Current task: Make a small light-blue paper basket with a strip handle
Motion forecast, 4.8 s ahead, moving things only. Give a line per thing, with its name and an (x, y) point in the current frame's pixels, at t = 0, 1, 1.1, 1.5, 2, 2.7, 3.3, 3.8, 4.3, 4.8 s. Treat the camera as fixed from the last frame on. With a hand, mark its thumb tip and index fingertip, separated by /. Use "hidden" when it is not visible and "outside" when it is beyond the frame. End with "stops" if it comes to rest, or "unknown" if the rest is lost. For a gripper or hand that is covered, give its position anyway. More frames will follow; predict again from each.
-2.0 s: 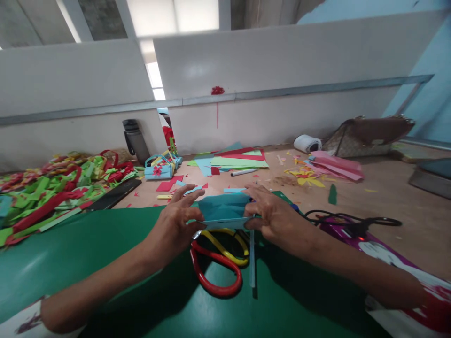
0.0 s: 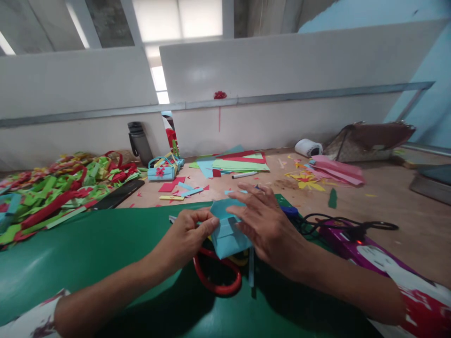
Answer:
light-blue paper basket: (229, 228) (227, 216) (228, 216) (225, 206) (223, 206) (223, 218) (223, 223) (224, 215) (225, 207) (225, 209)
left hand: (226, 219)/(219, 238) (210, 210)/(205, 228) (217, 223)/(210, 228) (202, 198)/(201, 183) (202, 201)/(221, 211) (214, 217)/(223, 217) (200, 226)/(225, 205) (207, 213)/(214, 214) (209, 217)/(205, 194) (208, 217)/(205, 221)
right hand: (239, 220)/(227, 216) (245, 225)/(235, 214) (244, 223)/(238, 220) (242, 216)/(242, 222) (239, 217)/(239, 224) (246, 226)/(228, 231) (244, 231)/(228, 238) (241, 223)/(230, 228) (238, 218)/(234, 220) (236, 218)/(233, 222)

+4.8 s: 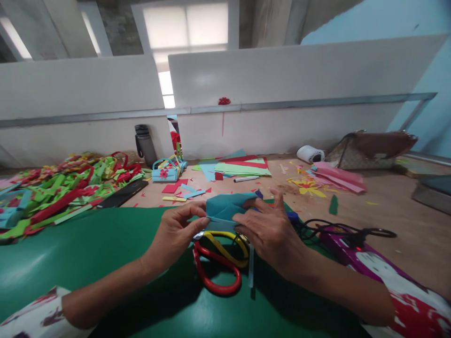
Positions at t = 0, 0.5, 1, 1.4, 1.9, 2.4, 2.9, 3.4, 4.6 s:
light-blue paper basket: (227, 211) (227, 210) (225, 200) (227, 205) (224, 229) (186, 197) (194, 223) (202, 233) (213, 258)
long light-blue paper strip: hidden hidden (225, 225) (225, 225) (225, 225) (225, 225) (221, 227) (221, 171) (246, 184)
left hand: (210, 218)/(207, 222) (225, 229)/(232, 210) (222, 219)/(226, 220) (223, 223)/(220, 227) (220, 210)/(217, 189) (185, 181)/(182, 191) (198, 200)/(191, 208) (205, 207)/(198, 216) (216, 221)/(216, 233)
right hand: (238, 220)/(234, 224) (234, 220)/(232, 225) (244, 210)/(245, 189) (246, 200)/(246, 209) (240, 215)/(250, 231) (226, 205)/(227, 209) (232, 223)/(233, 215) (252, 177)/(242, 177) (227, 210)/(224, 198)

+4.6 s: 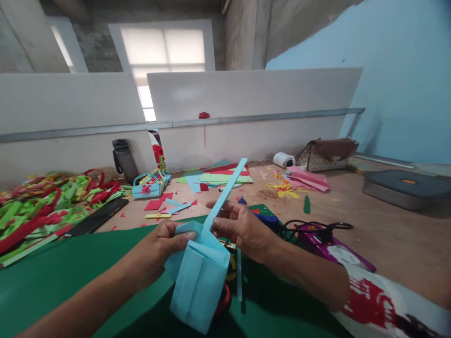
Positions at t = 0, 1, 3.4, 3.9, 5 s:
light-blue paper basket: (198, 275) (203, 262) (201, 232) (202, 231) (204, 235)
long light-blue paper strip: (225, 195) (214, 177) (194, 191) (193, 191) (199, 194)
blue hot glue gun: (262, 217) (262, 217) hidden (246, 210) (236, 204)
left hand: (200, 234)/(201, 246) (200, 232)/(192, 247) (199, 202)/(202, 218) (200, 203)/(198, 221) (196, 203)/(203, 219)
right hand: (210, 222)/(207, 209) (237, 185)/(236, 191) unknown

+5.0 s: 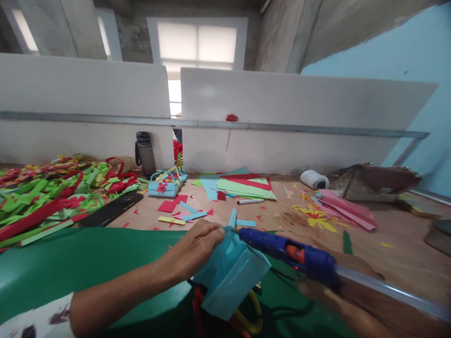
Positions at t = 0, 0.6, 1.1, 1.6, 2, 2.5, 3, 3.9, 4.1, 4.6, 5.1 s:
light-blue paper basket: (231, 273) (233, 275) (223, 251) (255, 299) (275, 327) (261, 304) (258, 308) (253, 316) stops
long light-blue paper strip: (232, 221) (233, 220) (246, 218) (262, 215) (296, 211) (297, 224) (379, 247) (299, 206) stops
blue hot glue gun: (292, 256) (295, 245) (273, 232) (284, 252) hidden hidden hidden hidden hidden hidden hidden
left hand: (224, 227)/(230, 249) (226, 228)/(230, 252) (212, 211)/(213, 210) (238, 247)/(256, 258) (255, 276)/(269, 291) (251, 261)/(252, 290) unknown
right hand: (312, 274)/(297, 235) (309, 263)/(296, 227) (300, 237)/(279, 218) (278, 260)/(261, 239) (272, 251)/(258, 256) (273, 250)/(260, 250) (268, 273)/(262, 261) (257, 249)/(259, 257) (256, 249)/(257, 257) (253, 250)/(253, 258) (251, 249)/(251, 259)

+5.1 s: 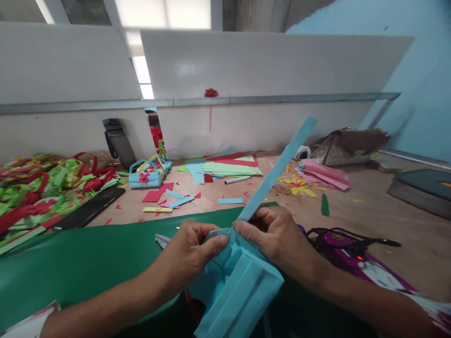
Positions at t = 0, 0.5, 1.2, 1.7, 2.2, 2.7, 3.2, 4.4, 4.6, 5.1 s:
long light-blue paper strip: (275, 173) (283, 174) (277, 167) (281, 170) (270, 171) (278, 162) (251, 180) hidden hidden hidden
left hand: (237, 238)/(224, 258) (233, 237)/(231, 258) (228, 243)/(224, 257) (230, 246)/(220, 259) (232, 240)/(220, 258) (234, 240)/(230, 249) (236, 242)/(232, 242) (226, 230)/(235, 231) (226, 228)/(231, 241) (229, 232)/(233, 246)
right hand: (233, 224)/(234, 233) (234, 240)/(223, 239) (227, 237)/(218, 236) (226, 240)/(220, 241) (231, 234)/(226, 240) (232, 227)/(231, 234) (235, 227)/(238, 234) (245, 229)/(240, 246) (245, 234)/(238, 249) (243, 234)/(242, 249)

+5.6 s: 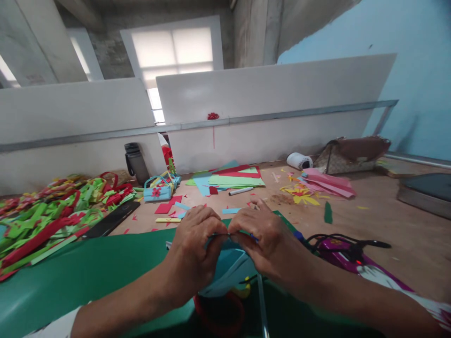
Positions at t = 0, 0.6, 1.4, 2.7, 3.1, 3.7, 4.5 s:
light-blue paper basket: (228, 267) (225, 232) (237, 202) (219, 216) (214, 238) (215, 271) (222, 253)
long light-blue paper strip: hidden hidden hidden (194, 171) (186, 180) (200, 194) (200, 206)
left hand: (224, 230)/(227, 241) (209, 211)/(210, 192) (205, 194)/(209, 188) (203, 199)/(201, 194) (206, 207)/(206, 204) (221, 227)/(225, 219) (210, 217)/(223, 216)
right hand: (236, 233)/(235, 247) (238, 214)/(241, 225) (255, 184)/(259, 191) (238, 221)/(238, 227) (238, 231)/(233, 229) (227, 239)/(231, 244) (232, 221)/(238, 229)

